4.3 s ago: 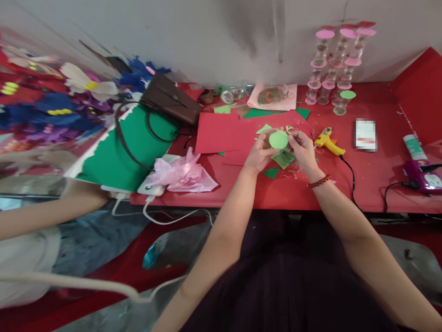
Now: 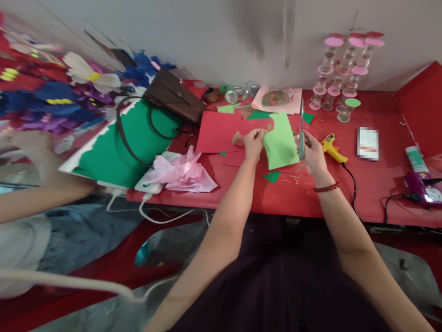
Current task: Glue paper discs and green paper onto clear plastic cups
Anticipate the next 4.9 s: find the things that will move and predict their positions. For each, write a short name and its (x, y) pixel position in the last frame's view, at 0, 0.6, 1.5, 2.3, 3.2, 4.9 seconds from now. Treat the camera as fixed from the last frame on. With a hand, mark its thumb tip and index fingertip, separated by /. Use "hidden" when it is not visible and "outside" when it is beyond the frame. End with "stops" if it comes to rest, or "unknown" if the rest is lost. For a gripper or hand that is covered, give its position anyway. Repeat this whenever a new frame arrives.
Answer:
gray-handled scissors: (302, 136) (306, 137) (317, 141) (307, 142) (299, 145) (308, 142)
large light green paper sheet: (281, 142) (276, 145) (287, 146) hidden (264, 119) (233, 116)
right hand: (293, 135)/(295, 133) (297, 132)/(302, 134) (301, 140)/(311, 140) (292, 137)/(298, 140) (287, 145)/(291, 146) (297, 132)/(301, 141)

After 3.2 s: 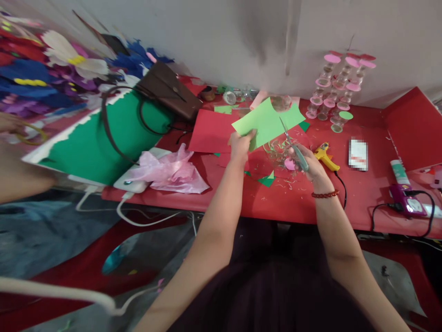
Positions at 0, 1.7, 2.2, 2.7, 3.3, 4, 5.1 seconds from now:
gray-handled scissors: (296, 151) (304, 149) (310, 145) (310, 146) (291, 152) hidden (291, 152)
large light green paper sheet: (262, 124) (231, 117) (211, 130) (204, 137) stops
small light green paper piece: hidden (292, 143) (292, 143) (295, 143) (263, 125) (271, 126) (277, 132)
left hand: (257, 130)/(252, 128) (228, 125)/(216, 115) (213, 130)/(198, 122) (294, 153)/(289, 147) (264, 130)/(258, 135) (275, 134)/(267, 138) (277, 141)/(270, 141)
right hand: (284, 150)/(288, 152) (294, 139)/(297, 147) (302, 137)/(301, 142) (305, 137)/(304, 142) (280, 148)/(287, 150) unknown

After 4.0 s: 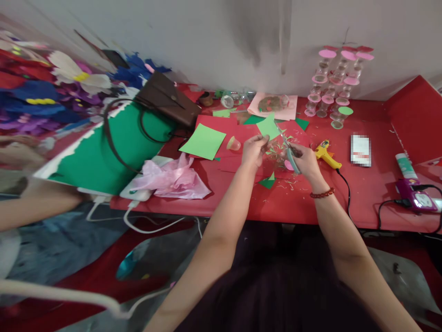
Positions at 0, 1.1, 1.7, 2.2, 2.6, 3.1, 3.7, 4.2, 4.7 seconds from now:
gray-handled scissors: hidden (291, 152) (311, 145) (310, 144) (287, 148) (287, 149) (289, 153) stops
small light green paper piece: (268, 127) (274, 133) (285, 148) (284, 140) (267, 130) (268, 130) (269, 131) (270, 133) (263, 135)
left hand: (273, 134)/(266, 139) (275, 141)/(269, 142) (280, 147)/(280, 143) (283, 145)/(276, 133) (266, 136)/(258, 126) (268, 136)/(258, 128) (269, 137)/(258, 129) (270, 140)/(262, 131) unknown

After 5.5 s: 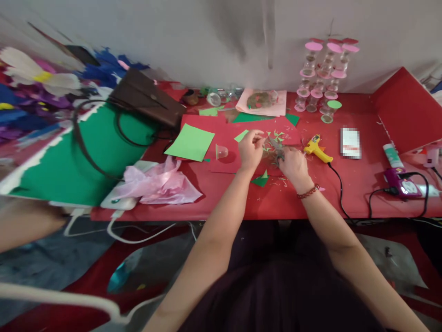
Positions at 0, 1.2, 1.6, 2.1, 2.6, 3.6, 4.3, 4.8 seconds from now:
gray-handled scissors: (278, 149) (281, 161) stops
small clear plastic cup: hidden hidden (218, 111) (221, 112) (257, 119) (275, 146) (279, 143) (280, 144)
small clear plastic cup: (213, 98) (214, 98) (202, 99) (206, 102) stops
left hand: (261, 140)/(263, 135) (221, 106)/(219, 106) (211, 108)/(214, 107) (216, 115)/(217, 111) (255, 119)/(253, 114) (267, 125)/(281, 131) (271, 128)/(278, 135) (279, 143)/(277, 136)
right hand: (283, 158)/(284, 154) (281, 155)/(281, 155) (280, 153)/(280, 154) (279, 154)/(279, 156) (278, 144)/(274, 144) (268, 151)/(272, 137) (271, 149)/(274, 135) (279, 149)/(274, 134)

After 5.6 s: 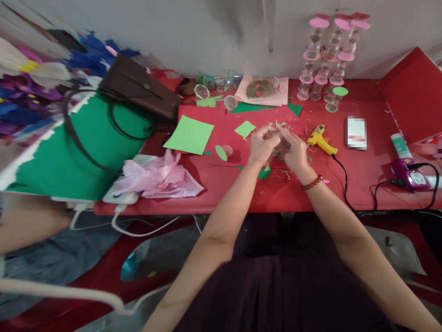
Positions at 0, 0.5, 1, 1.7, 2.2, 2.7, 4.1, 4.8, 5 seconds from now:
yellow hot glue gun: (321, 140) (321, 140) (321, 140) (321, 140) (321, 140) (321, 140) (319, 136) (327, 111) (335, 112)
small clear plastic cup: (278, 136) (284, 134) (284, 134) (284, 134) (284, 132) (284, 133) (271, 132) (265, 128) (264, 125)
left hand: (279, 138)/(279, 134) (281, 130)/(280, 125) (283, 137)/(283, 128) (282, 136)/(286, 129) (282, 130)/(281, 134) (283, 133)/(282, 137) (280, 133)/(277, 124) (266, 124)/(266, 116) (264, 121)/(260, 114)
right hand: (276, 143)/(272, 127) (277, 138)/(275, 121) (285, 128)/(278, 124) (288, 127)/(282, 124) (288, 127)/(285, 124) (288, 127)/(286, 125) (313, 142)/(316, 133) (326, 126)/(328, 116) (330, 123)/(330, 119)

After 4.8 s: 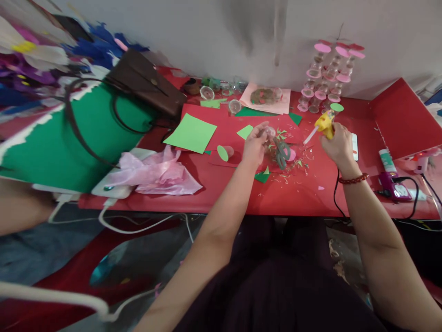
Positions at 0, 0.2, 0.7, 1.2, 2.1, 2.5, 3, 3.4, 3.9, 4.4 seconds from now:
yellow hot glue gun: (325, 125) (332, 126) (332, 129) (307, 133) (303, 137) stops
left hand: (268, 130)/(269, 123) (267, 128)/(264, 121) (267, 126)/(263, 130) stops
right hand: (324, 138)/(326, 129) (327, 135)/(327, 132) (315, 137)/(320, 136) (299, 135)/(295, 148) (290, 139)/(293, 155) (290, 139)/(294, 156) (288, 141)/(294, 156) (287, 142)/(293, 158) (287, 142)/(293, 157) (289, 139)/(295, 156)

